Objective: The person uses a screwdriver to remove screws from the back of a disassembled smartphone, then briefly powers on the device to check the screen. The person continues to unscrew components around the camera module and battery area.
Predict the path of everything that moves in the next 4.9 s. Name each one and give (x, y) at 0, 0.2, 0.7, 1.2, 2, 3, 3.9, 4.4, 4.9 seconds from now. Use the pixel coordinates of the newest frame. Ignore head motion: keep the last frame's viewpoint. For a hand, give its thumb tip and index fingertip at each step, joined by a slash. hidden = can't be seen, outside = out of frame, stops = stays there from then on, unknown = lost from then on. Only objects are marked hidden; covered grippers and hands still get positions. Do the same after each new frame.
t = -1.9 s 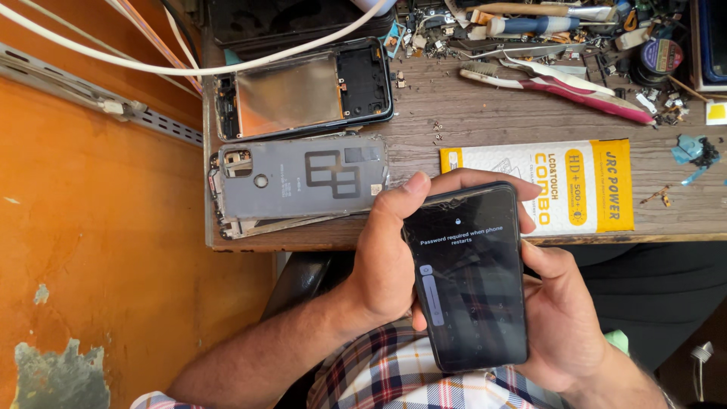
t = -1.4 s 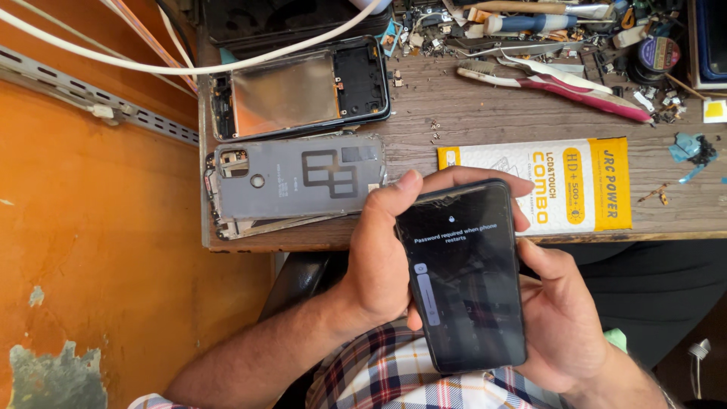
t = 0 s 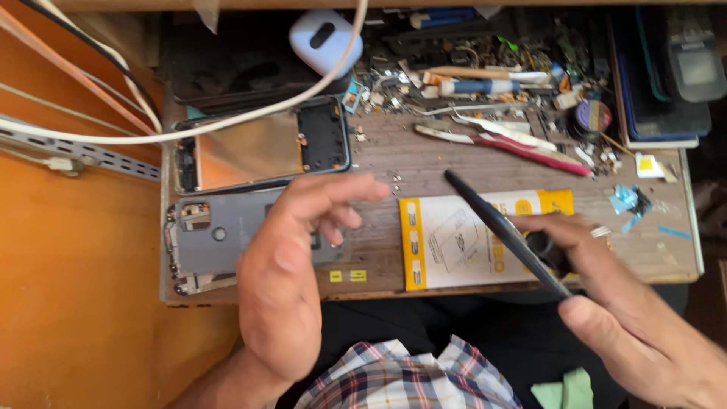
black smartphone with its back cover off: (507, 235) (511, 218) (472, 216) stops
black precision screwdriver: hidden hidden (544, 212) (425, 172) (501, 204) (581, 181) (534, 224) (530, 225) (504, 207)
left hand: (296, 231)/(359, 180) (376, 279)/(386, 223) (396, 276)/(405, 244) (407, 302)/(408, 265) (397, 282)/(404, 256) (414, 288)/(418, 250) (438, 293)/(436, 232) (437, 291)/(434, 231) (436, 292)/(430, 228)
right hand: (562, 305)/(538, 230) (537, 270)/(524, 188) (498, 209)/(515, 169) (428, 178)/(412, 163) (488, 218)/(507, 197) (553, 191)/(582, 163) (523, 225)/(604, 209) (520, 225)/(598, 213) (476, 229)/(550, 177)

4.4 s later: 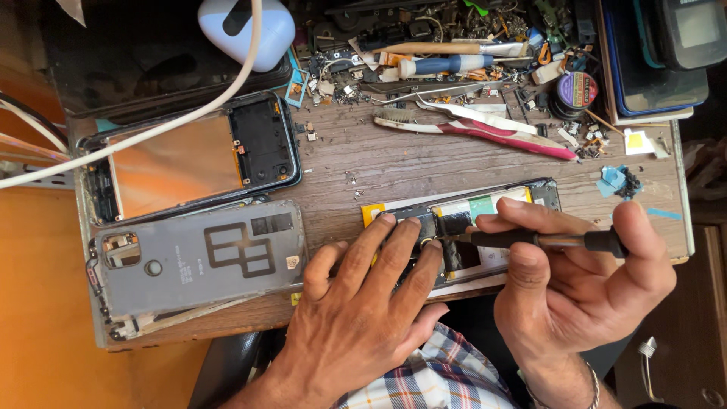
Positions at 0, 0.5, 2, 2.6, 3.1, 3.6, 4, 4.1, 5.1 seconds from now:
black precision screwdriver: (538, 240) (513, 230) (506, 229) (521, 226) (518, 219) (406, 188) (396, 211) (397, 213) (480, 195)
left hand: (440, 311)/(432, 251) (440, 314)/(427, 247) (419, 305)/(410, 244) (420, 302)/(412, 243) (418, 301)/(412, 243) (415, 305)/(407, 249) stops
right hand: (526, 238)/(614, 224) (480, 252)/(567, 199) (481, 241)/(552, 186) (499, 221)/(585, 173) (507, 219)/(598, 176) (401, 195)/(381, 178) (400, 195)/(380, 179) (397, 192)/(382, 177) (445, 201)/(469, 187)

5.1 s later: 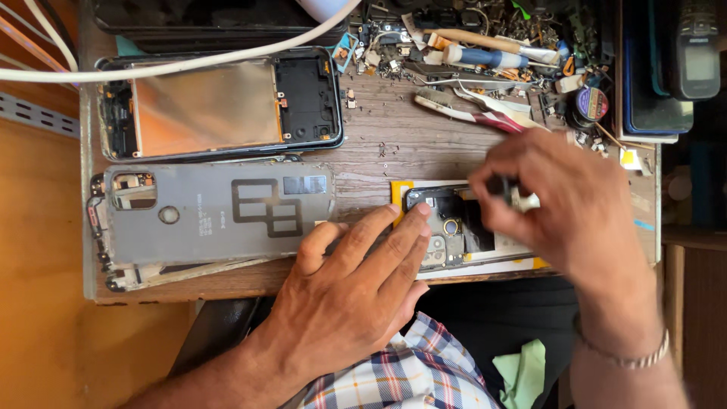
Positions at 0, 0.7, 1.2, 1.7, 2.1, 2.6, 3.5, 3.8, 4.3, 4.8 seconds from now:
black precision screwdriver: (501, 187) (491, 246) (537, 244) (583, 243) (574, 243) (569, 244) (537, 224) (539, 231) (541, 226) (535, 227)
left hand: (418, 293)/(420, 232) (416, 288)/(418, 229) (417, 287)/(418, 228) (422, 285)/(424, 228) (423, 285)/(425, 227) (423, 287)/(427, 228) (420, 287)/(423, 229) (416, 272)/(415, 203) (423, 272)/(425, 189) (418, 276)/(420, 190)
right hand: (463, 190)/(490, 179) (502, 243)/(473, 221) (538, 233)/(519, 198) (563, 241)/(712, 252) (560, 240)/(678, 236) (551, 239)/(649, 236) (508, 226)/(601, 186) (506, 232)/(613, 203) (515, 221)/(617, 181) (509, 224)/(606, 185)

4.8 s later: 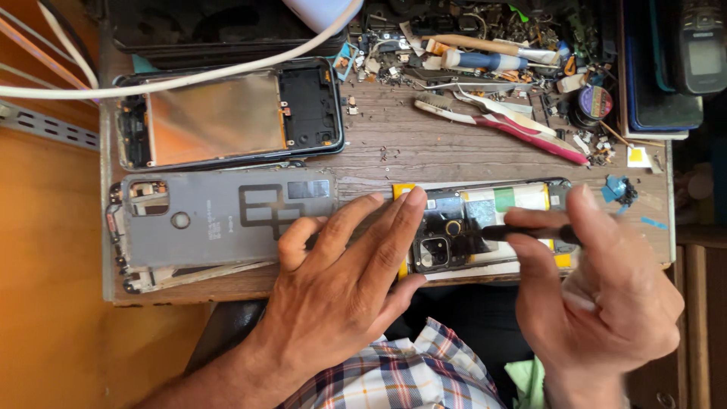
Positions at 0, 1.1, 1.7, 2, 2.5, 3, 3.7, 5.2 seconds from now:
black precision screwdriver: (527, 233) (462, 162) (411, 161) (449, 216) (461, 255) (459, 266) (598, 217) (522, 247)
left hand: (415, 282)/(412, 196) (411, 282)/(401, 204) (407, 282)/(387, 196) (403, 283)/(383, 196) (403, 285)/(384, 198) (404, 287)/(385, 196) (413, 291)/(410, 241) (417, 288)/(420, 246)
right hand: (503, 231)/(592, 191) (436, 174)/(431, 138) (407, 170)/(406, 155) (418, 221)/(425, 205) (436, 245)/(416, 232) (476, 257)/(422, 240) (650, 198)/(637, 185) (485, 242)/(609, 225)

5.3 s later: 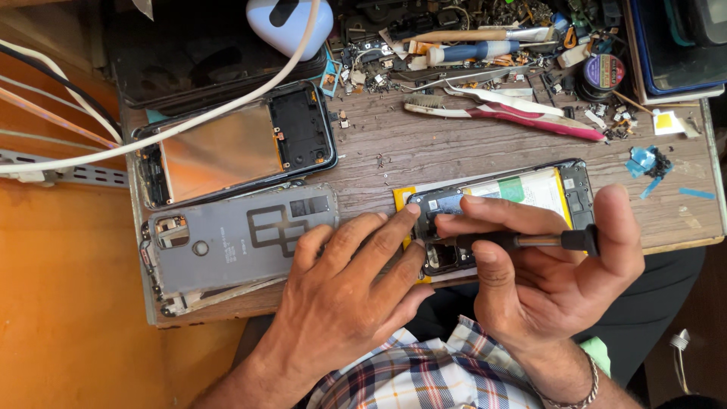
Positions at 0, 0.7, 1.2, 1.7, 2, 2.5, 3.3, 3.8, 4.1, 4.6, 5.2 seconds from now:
black precision screwdriver: (517, 240) (514, 238) (509, 238) (449, 226) (454, 232) (479, 230) (458, 235) (460, 232) (493, 153) (401, 175) (660, 213)
left hand: (424, 293)/(417, 250) (421, 296)/(414, 250) (419, 297)/(404, 253) (415, 297)/(400, 250) (412, 295)/(398, 246) (411, 296)/(397, 242) (409, 296)/(398, 238) (408, 297)/(397, 239) (407, 294)/(395, 238) (410, 291)/(406, 235) (442, 295)/(430, 214)
right hand: (481, 239)/(601, 205) (483, 234)/(603, 205) (479, 238)/(605, 215) (423, 260)/(484, 188) (422, 257)/(479, 192) (439, 234)/(536, 195) (429, 240)/(506, 192) (444, 238)/(504, 200) (450, 170)/(460, 118) (412, 177)/(397, 164) (628, 190)/(634, 183)

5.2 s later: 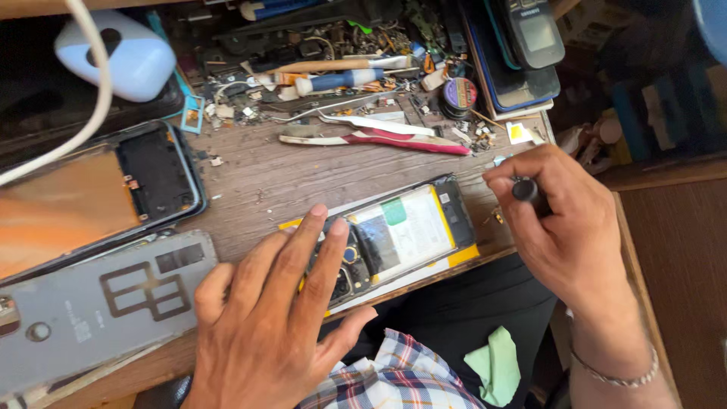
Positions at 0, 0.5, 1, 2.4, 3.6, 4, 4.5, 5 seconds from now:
black precision screwdriver: (526, 193) (515, 208) (496, 211) (575, 185) (536, 185) (524, 174) stops
left hand: (362, 310)/(329, 234) (360, 302)/(326, 211) (364, 296)/(326, 210) (368, 297)/(330, 212) stops
right hand: (499, 177)/(501, 170) (505, 190)/(499, 184) (497, 197)/(474, 183) (568, 188)/(672, 156) (492, 194)/(575, 132) (495, 177)/(558, 110) (488, 183)/(561, 113) (470, 195)/(572, 115)

